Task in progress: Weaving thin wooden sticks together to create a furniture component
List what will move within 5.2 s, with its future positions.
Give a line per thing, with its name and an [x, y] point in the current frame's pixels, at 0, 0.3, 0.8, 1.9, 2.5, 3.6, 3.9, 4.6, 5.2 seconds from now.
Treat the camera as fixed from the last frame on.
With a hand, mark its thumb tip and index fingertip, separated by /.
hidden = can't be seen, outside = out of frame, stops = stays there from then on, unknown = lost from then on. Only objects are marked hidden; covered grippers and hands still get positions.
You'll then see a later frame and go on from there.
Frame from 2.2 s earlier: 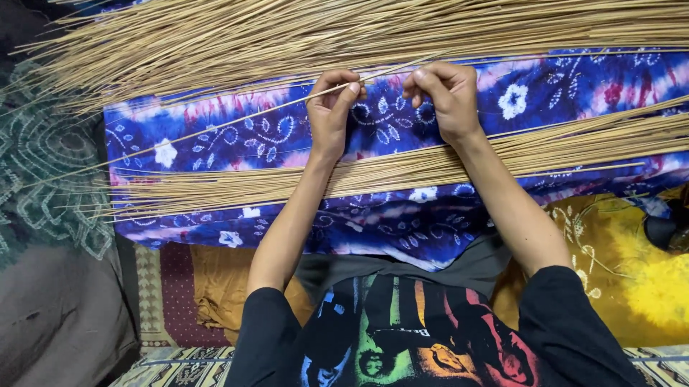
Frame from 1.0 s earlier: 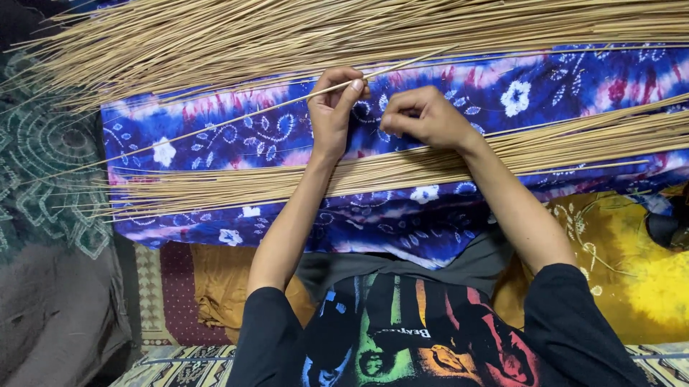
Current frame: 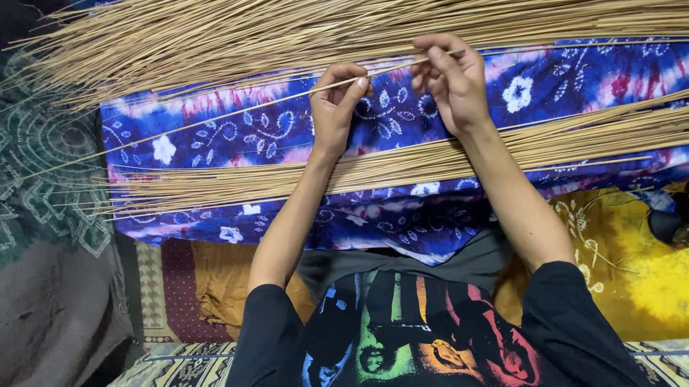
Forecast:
left hand: [366, 84]/[363, 73] [373, 89]/[367, 68] [372, 85]/[371, 76] [375, 88]/[372, 82] [369, 81]/[373, 68] [361, 77]/[365, 65] [363, 76]/[365, 65] [371, 81]/[373, 69] [378, 84]/[384, 73]
right hand: [427, 53]/[419, 41] [436, 51]/[429, 51] [428, 56]/[423, 53] [422, 62]/[415, 57] [430, 52]/[421, 51] [480, 34]/[451, 51] [440, 52]/[437, 56] [417, 66]/[410, 58] [412, 66]/[412, 61]

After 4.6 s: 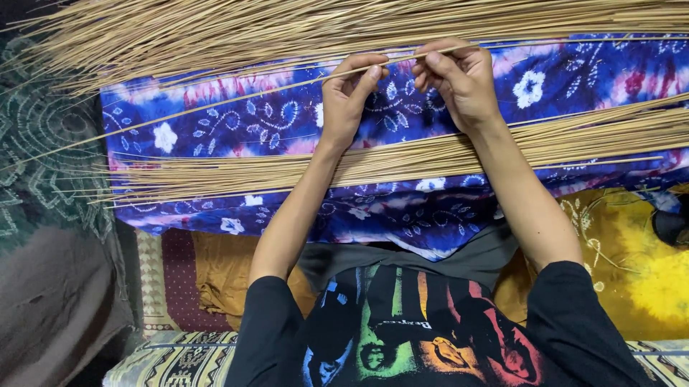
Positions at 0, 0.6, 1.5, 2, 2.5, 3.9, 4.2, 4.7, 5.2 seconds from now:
thin wooden stick: [243, 98] [253, 97] [274, 98] [282, 84] [273, 28] [230, 89] [229, 92] stops
left hand: [380, 73]/[383, 60] [387, 76]/[393, 65] [412, 66]/[408, 59] [390, 60]/[390, 57] [238, 82]/[238, 99] [368, 60]/[372, 53] [369, 64]/[372, 54] [367, 61]/[370, 54] [374, 62]/[376, 55]
right hand: [429, 59]/[422, 50] [423, 59]/[423, 53] [428, 57]/[427, 51] [441, 42]/[432, 41] [486, 23]/[473, 23] [445, 45]/[438, 34] [449, 45]/[445, 34] [446, 50]/[436, 37] [461, 41]/[443, 48]

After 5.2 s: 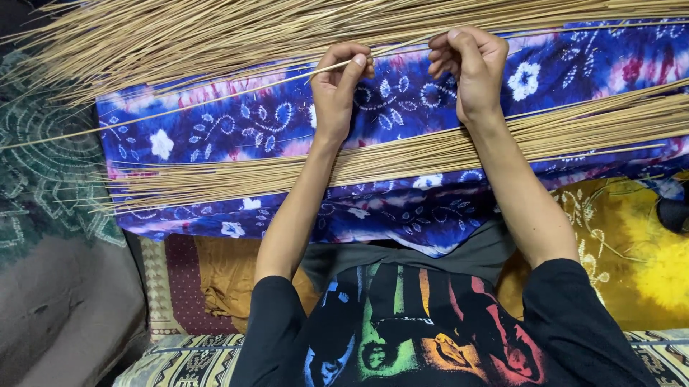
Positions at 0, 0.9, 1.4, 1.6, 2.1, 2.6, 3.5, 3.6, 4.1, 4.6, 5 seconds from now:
thin wooden stick: [221, 99] [223, 100] [225, 98] [226, 99] [240, 105] [242, 103] [243, 100] [240, 101] [239, 107] [261, 82] [256, 84]
left hand: [364, 60]/[366, 52] [365, 59]/[370, 49] [360, 55]/[369, 48] [360, 55]/[369, 48] [369, 61]/[377, 49] [374, 64]/[381, 52] [375, 63]/[383, 51] [368, 59]/[375, 47] [369, 63]/[375, 50] [359, 56]/[365, 45] [337, 51]/[345, 40]
right hand: [452, 34]/[433, 42] [455, 32]/[437, 51] [459, 36]/[439, 38] [451, 34]/[437, 38] [447, 38]/[444, 40] [448, 33]/[448, 34] [483, 16]/[450, 37] [495, 15]/[447, 31] [440, 39]/[433, 38] [467, 21]/[459, 21] [424, 49]/[425, 29]

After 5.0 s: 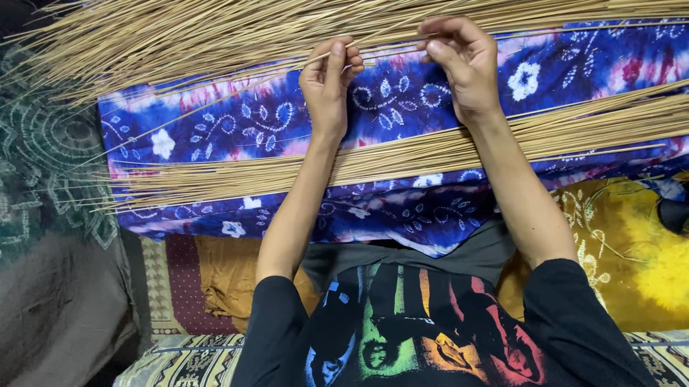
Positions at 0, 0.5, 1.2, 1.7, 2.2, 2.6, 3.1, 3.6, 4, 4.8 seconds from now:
left hand: [340, 49]/[348, 39] [360, 54]/[367, 44] [340, 51]/[346, 44] [350, 62]/[353, 51] [357, 60]/[361, 50] [358, 62]/[362, 52] [346, 58]/[351, 51] [364, 63]/[368, 53] [362, 64]/[364, 52] [362, 68]/[363, 54]
right hand: [427, 48]/[428, 27] [454, 26]/[449, 23] [465, 27]/[460, 20] [441, 42]/[440, 31] [437, 45]/[433, 34] [433, 47]/[428, 37] [454, 33]/[452, 26] [429, 50]/[429, 38] [443, 43]/[444, 30] [444, 45]/[444, 33]

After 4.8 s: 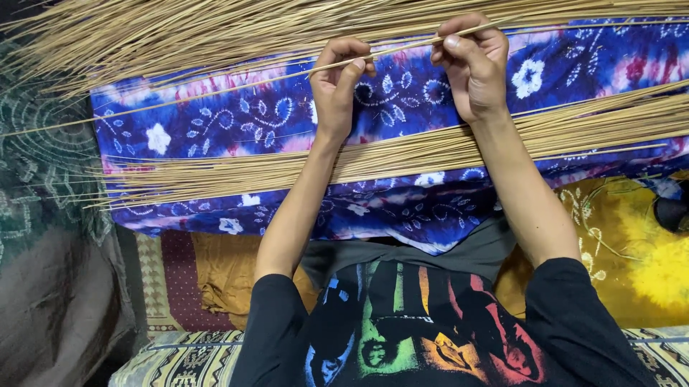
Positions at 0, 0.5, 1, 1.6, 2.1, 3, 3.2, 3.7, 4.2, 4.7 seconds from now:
thin wooden stick: [254, 84] [263, 70] [268, 68] [268, 71] [268, 73] [265, 73] [264, 74] [265, 78] [262, 75] [260, 75]
left hand: [363, 64]/[365, 49] [350, 50]/[357, 46] [350, 49]/[357, 46] [348, 48]/[355, 44] [348, 49]/[355, 45] [353, 51]/[360, 45] [355, 51]/[362, 44] [368, 55]/[374, 47] [355, 52]/[367, 46] [352, 51]/[365, 44]
right hand: [447, 42]/[448, 30] [448, 38]/[449, 26] [450, 37]/[452, 25] [461, 33]/[471, 2] [458, 37]/[455, 32] [480, 25]/[475, 16] [480, 25]/[477, 18] [448, 36]/[447, 29] [450, 32]/[445, 27] [463, 28]/[460, 24]

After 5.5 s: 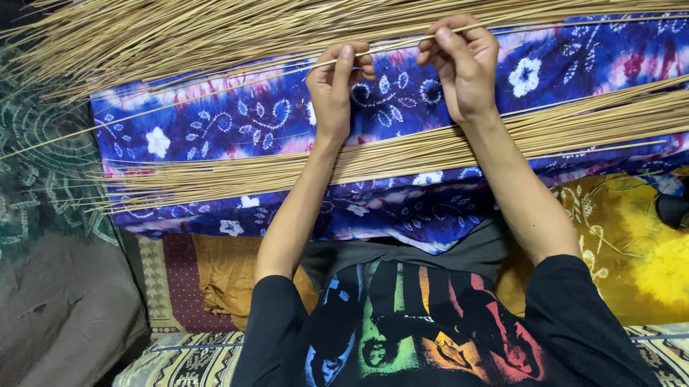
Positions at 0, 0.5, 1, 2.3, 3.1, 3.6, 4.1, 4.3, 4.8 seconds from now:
thin wooden stick: [250, 83] [247, 77] [253, 83] [243, 98] [241, 96] stops
left hand: [350, 51]/[365, 46] [353, 50]/[372, 45] [353, 52]/[368, 46] [357, 59]/[362, 50] [345, 53]/[351, 44] [350, 54]/[354, 46] stops
right hand: [441, 33]/[437, 30] [432, 38]/[429, 30] [430, 42]/[427, 33] [444, 38]/[422, 42] [464, 32]/[451, 27] [462, 23]/[460, 26] [425, 52]/[427, 75] [425, 42]/[412, 49] [437, 38]/[426, 48]

